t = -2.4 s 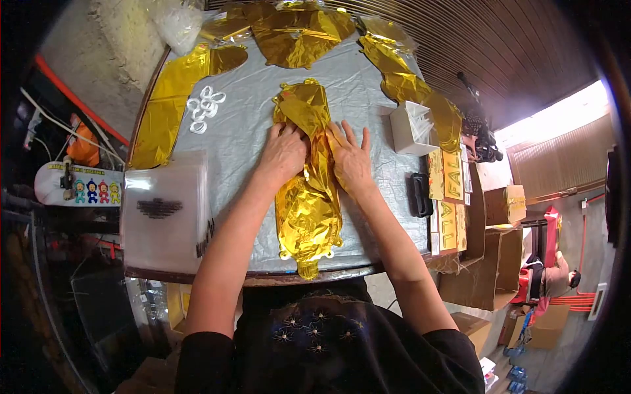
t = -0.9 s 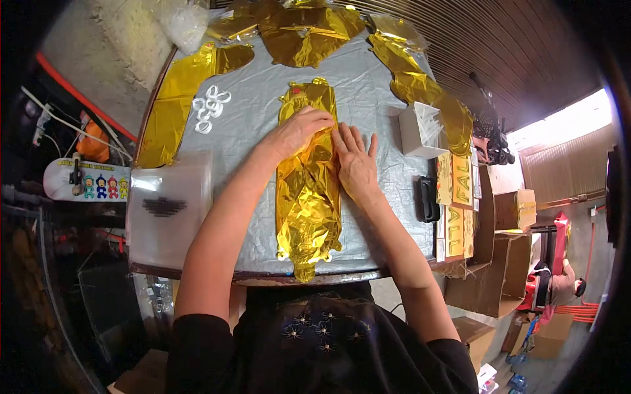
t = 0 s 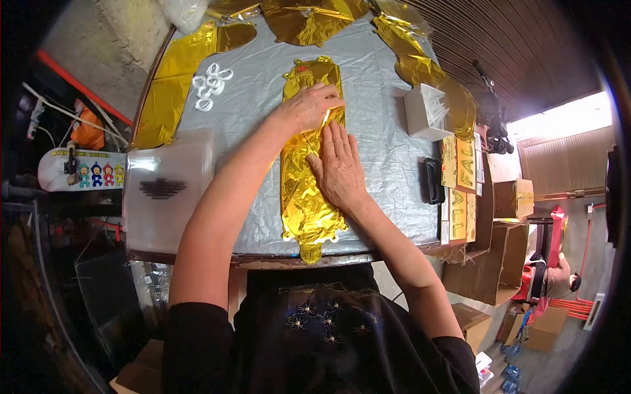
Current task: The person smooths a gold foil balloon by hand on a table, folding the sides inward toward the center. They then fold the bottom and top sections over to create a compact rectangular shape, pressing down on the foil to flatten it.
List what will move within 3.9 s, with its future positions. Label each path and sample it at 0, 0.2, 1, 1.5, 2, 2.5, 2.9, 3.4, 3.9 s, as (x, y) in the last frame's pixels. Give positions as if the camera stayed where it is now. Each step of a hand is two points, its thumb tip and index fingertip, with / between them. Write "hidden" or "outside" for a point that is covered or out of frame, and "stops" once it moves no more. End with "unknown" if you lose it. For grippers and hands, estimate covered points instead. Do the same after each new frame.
right hand: (311, 157)/(329, 126) (305, 166)/(323, 131) (293, 197)/(284, 159) (340, 134)/(334, 126) (310, 149)/(309, 133) (299, 164)/(290, 139) (290, 223)/(270, 182) (340, 145)/(332, 126) (343, 172)/(328, 147)

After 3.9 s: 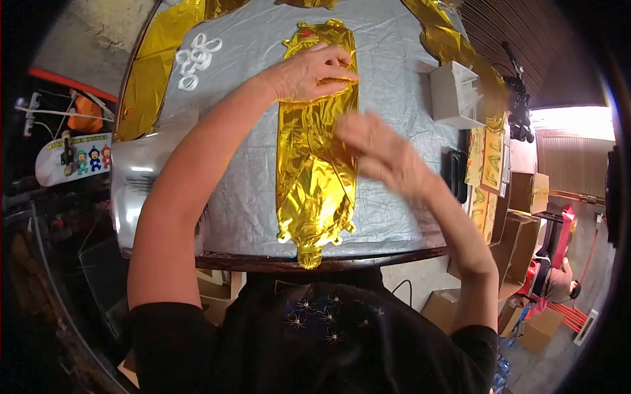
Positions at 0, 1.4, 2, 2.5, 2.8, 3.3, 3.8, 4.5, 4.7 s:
gold foil balloon with red valve: (317, 133) (317, 132) (321, 139) (319, 133) (315, 122) (324, 66) (320, 71) (315, 81) (312, 79)
left hand: (341, 90)/(357, 80) (344, 82)/(358, 73) (269, 156)/(292, 144) (301, 157)/(323, 132) (297, 137)/(319, 113) (303, 90)/(287, 110) (301, 78)/(283, 112) (294, 120)/(281, 116) (294, 117)/(284, 114)
right hand: (353, 168)/(335, 136) (367, 142)/(349, 124) (367, 139)/(352, 125) (369, 141)/(353, 127) (361, 138)/(357, 124) (353, 128)/(354, 120) (352, 126)/(352, 119) (349, 133)/(354, 126) (349, 131)/(355, 127)

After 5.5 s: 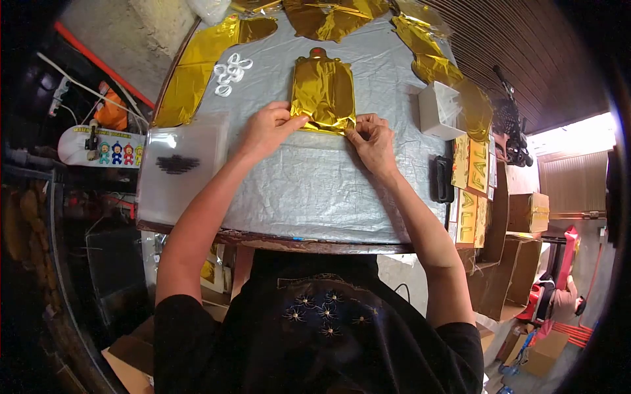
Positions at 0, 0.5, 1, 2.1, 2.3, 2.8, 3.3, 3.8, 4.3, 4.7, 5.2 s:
left hand: (304, 119)/(292, 126) (298, 126)/(284, 131) (299, 131)/(287, 134) (300, 133)/(281, 139) (300, 133)/(281, 138) (299, 132)/(281, 139) (309, 116)/(300, 84) (307, 116)/(298, 87) (303, 127)/(294, 93) stops
right hand: (346, 133)/(351, 136) (348, 132)/(352, 133) (347, 133)/(353, 131) (350, 133)/(356, 137) (350, 134)/(357, 133) (315, 133)/(333, 97) (314, 135)/(331, 99) (319, 99)/(333, 76) (321, 98)/(333, 75) (336, 89)/(342, 78) (337, 84)/(345, 82)

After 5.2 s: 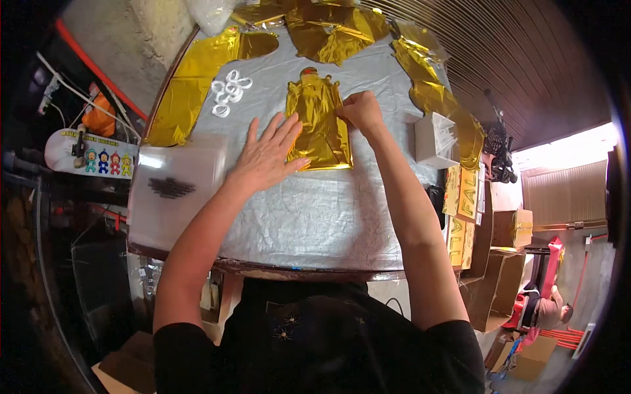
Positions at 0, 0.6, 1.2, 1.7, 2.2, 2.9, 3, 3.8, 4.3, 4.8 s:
gold foil balloon with red valve: (318, 123) (320, 123) (309, 100) (321, 201) (327, 193) (331, 183) (331, 185) (333, 193) (337, 196) (338, 196)
left hand: (304, 160)/(295, 123) (304, 162)/(297, 124) (299, 123)/(283, 92) (268, 183)/(287, 174) (303, 161)/(310, 149) (340, 166)/(349, 141) (339, 167)/(348, 143) (294, 158)/(309, 143) (303, 163)/(321, 150) (314, 165)/(334, 158)
right hand: (337, 110)/(344, 108) (332, 106)/(338, 106) (344, 98)/(343, 94) (354, 213)/(349, 204) (360, 206)/(355, 196) (359, 201)/(358, 190) (360, 202)/(358, 191) (365, 212)/(360, 201) (374, 171)/(366, 156) (369, 171)/(359, 157)

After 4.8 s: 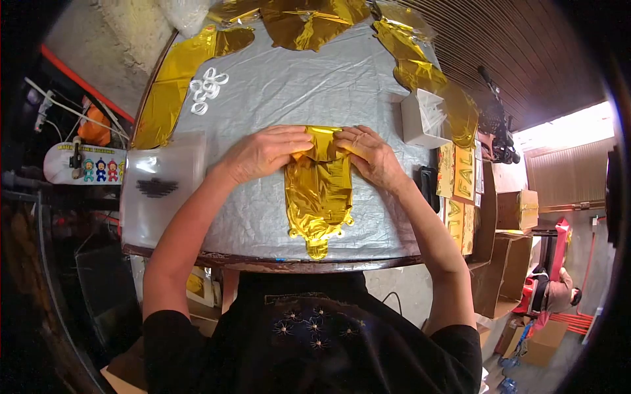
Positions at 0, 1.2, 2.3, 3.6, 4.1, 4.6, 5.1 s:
gold foil balloon with red valve: (318, 183) (312, 145) (312, 148) (309, 150) (310, 147) stops
left hand: (290, 152)/(310, 144) (285, 125)/(285, 115) (301, 93)/(309, 86) (287, 90)/(279, 81) (293, 84)/(287, 80) (301, 75)/(301, 74) (310, 80)/(311, 74)
right hand: (351, 155)/(339, 141) (302, 147)/(318, 117) (307, 138)/(328, 112) (301, 140)/(322, 111) stops

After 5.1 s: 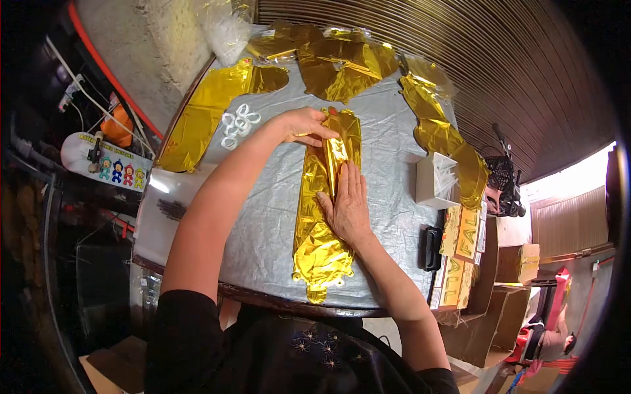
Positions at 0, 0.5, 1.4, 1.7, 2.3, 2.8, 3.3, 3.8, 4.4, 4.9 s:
left hand: (338, 135)/(339, 128) (330, 140)/(339, 123) (350, 159)/(365, 149) (349, 158)/(362, 150) (351, 160)/(363, 150) (350, 159)/(362, 150) (351, 147)/(364, 139) (347, 168)/(358, 160) (348, 169)/(360, 160) (326, 165)/(343, 150)
right hand: (320, 194)/(347, 164) (319, 194)/(341, 164) (317, 194)/(336, 165) (316, 195)/(336, 165) (304, 218)/(306, 178) (310, 225)/(325, 183) (308, 213)/(336, 181) (306, 227)/(323, 190) (370, 206)/(355, 196) (363, 209)/(351, 201)

